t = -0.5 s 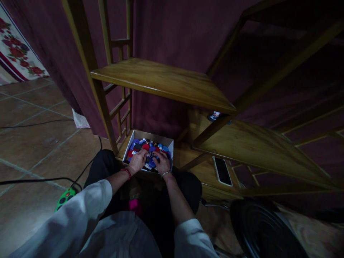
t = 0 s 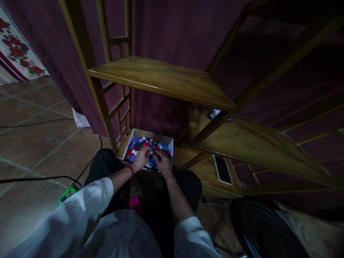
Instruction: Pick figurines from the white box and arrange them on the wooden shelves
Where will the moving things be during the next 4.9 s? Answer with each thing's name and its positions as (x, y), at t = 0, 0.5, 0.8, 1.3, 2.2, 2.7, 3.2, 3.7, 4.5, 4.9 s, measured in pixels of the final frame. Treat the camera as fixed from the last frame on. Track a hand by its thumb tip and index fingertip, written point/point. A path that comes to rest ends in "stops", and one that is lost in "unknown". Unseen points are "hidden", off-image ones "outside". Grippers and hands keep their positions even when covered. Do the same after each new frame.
left hand: (148, 152)/(152, 152) (149, 152)/(153, 149) (150, 151)/(152, 146) (153, 150)/(154, 147) (154, 154)/(155, 149) (156, 153)/(155, 151) (154, 154)/(154, 151) (154, 155)/(153, 154) (147, 156)/(150, 155) (140, 154)/(143, 150)

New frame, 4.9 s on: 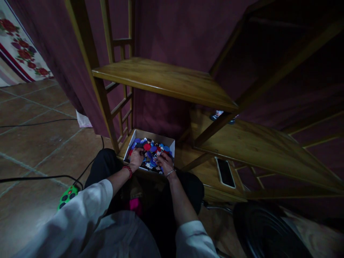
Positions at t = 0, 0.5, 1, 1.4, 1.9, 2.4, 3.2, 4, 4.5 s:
left hand: (141, 155)/(144, 151) (149, 158)/(151, 152) (148, 158)/(149, 151) (148, 158)/(149, 150) (148, 159)/(150, 152) (150, 157)/(149, 151) (147, 156)/(148, 149) (141, 151)/(144, 146) (140, 150)/(143, 147)

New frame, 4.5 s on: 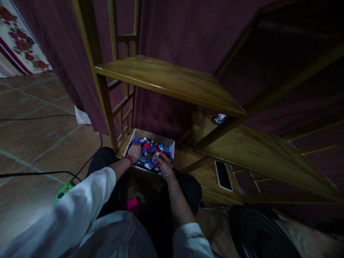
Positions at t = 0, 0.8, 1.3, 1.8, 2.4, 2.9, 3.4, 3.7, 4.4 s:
round black figurine base: hidden hidden hidden hidden (146, 148) (151, 152) (151, 151) (151, 154) (149, 155)
left hand: (140, 149)/(142, 147) (140, 150)/(141, 141) (138, 149)/(141, 143) (141, 148)/(143, 146) (148, 148)/(148, 146) (151, 153)/(153, 149) (151, 154)/(153, 149) (151, 157)/(153, 148) (151, 158)/(152, 150)

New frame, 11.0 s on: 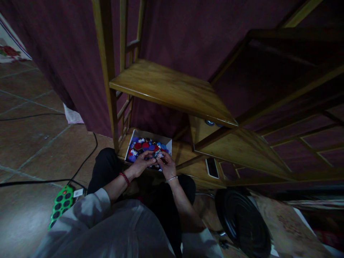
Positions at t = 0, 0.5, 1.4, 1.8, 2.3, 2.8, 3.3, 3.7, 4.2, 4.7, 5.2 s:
small white cat figurine: (159, 155) (160, 155) (160, 155) (159, 155) (158, 153) (158, 152) (160, 151) (164, 153) (168, 156) (177, 160) (195, 165)
round black figurine base: (154, 157) (154, 157) (156, 158) (155, 158) (155, 157) (155, 155) (157, 156) (160, 157) (166, 158) (175, 163) (192, 169)
left hand: (156, 161)/(156, 154) (156, 160)/(156, 155) (156, 159)/(157, 158) (156, 160)/(157, 158) (156, 158)/(156, 156) (158, 156)/(158, 152) (161, 157)/(163, 154) (165, 157)/(164, 152) (169, 160)/(168, 154) (177, 166)/(178, 158) (190, 172)/(194, 163)
right hand: (158, 158)/(159, 154) (158, 159)/(160, 154) (159, 159)/(158, 153) (159, 160)/(158, 154) (159, 158)/(159, 152) (159, 158)/(159, 154) (161, 157)/(160, 154) (164, 158)/(163, 154) (167, 162)/(167, 156) (175, 168)/(176, 160) (191, 174)/(192, 165)

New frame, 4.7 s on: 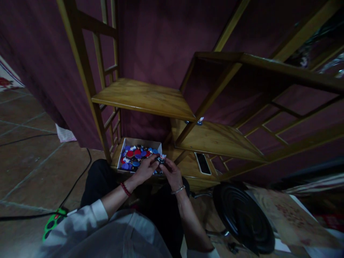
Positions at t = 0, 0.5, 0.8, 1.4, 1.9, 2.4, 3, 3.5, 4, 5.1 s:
small white cat figurine: (162, 158) (177, 159) (184, 159) (198, 157) (210, 153) (212, 149) (213, 146) (216, 144) (218, 142) (221, 134)
round black figurine base: (161, 161) (175, 163) (182, 163) (195, 161) (207, 156) (209, 153) (211, 150) (214, 148) (216, 146) (221, 138)
left hand: (161, 163)/(163, 156) (173, 166)/(175, 157) (179, 165)/(182, 157) (192, 163)/(197, 156) (202, 158)/(206, 152) (204, 153)/(210, 150) (206, 150)/(211, 149) (210, 148)/(212, 148) (214, 147)/(216, 144) (220, 140)/(217, 141)
right hand: (161, 166)/(162, 159) (174, 168)/(176, 160) (181, 168)/(182, 160) (194, 167)/(196, 159) (207, 162)/(208, 154) (208, 157)/(210, 151) (210, 153)/(213, 147) (213, 151)/(216, 146) (215, 149)/(217, 145) (218, 140)/(219, 137)

